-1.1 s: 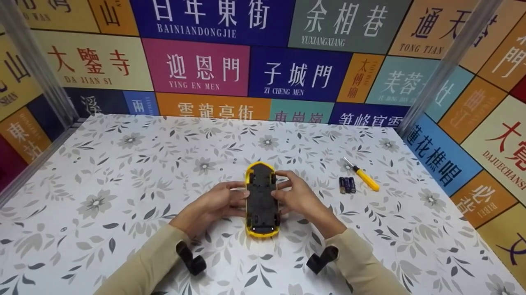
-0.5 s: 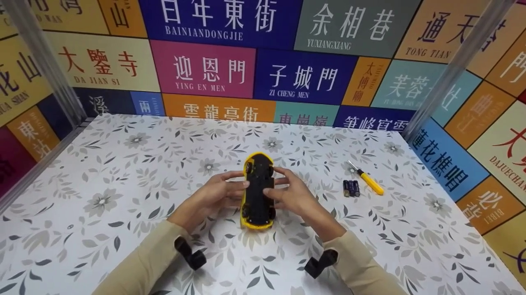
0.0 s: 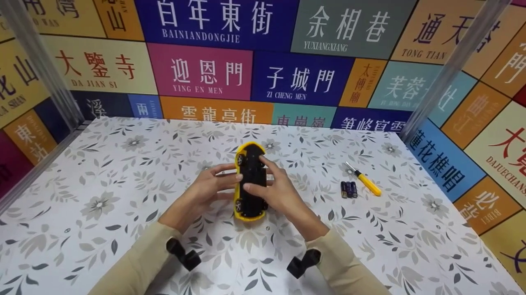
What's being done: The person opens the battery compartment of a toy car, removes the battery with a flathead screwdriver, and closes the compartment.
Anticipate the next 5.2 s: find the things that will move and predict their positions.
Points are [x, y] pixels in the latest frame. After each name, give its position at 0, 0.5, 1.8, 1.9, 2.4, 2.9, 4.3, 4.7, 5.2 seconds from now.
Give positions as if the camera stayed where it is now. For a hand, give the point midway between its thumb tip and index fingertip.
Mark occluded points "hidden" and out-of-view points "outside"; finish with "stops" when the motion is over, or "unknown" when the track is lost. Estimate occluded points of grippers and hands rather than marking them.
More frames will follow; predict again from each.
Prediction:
yellow toy car: [251, 182] [253, 182] [248, 174] [250, 174] [255, 171] [253, 174] [250, 176] [249, 179] [247, 182]
right hand: [259, 165] [256, 168] [258, 161] [261, 161] [270, 158] [270, 161] [270, 159] [267, 165] [263, 171]

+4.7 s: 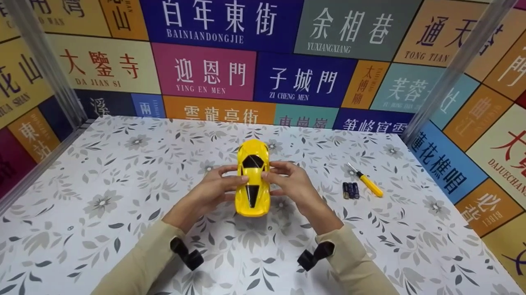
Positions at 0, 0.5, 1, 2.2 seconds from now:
yellow toy car: [252, 179] [250, 182] [243, 183] [208, 174]
left hand: [250, 168] [249, 171] [239, 171] [205, 161]
right hand: [270, 165] [266, 171] [259, 175] [224, 165]

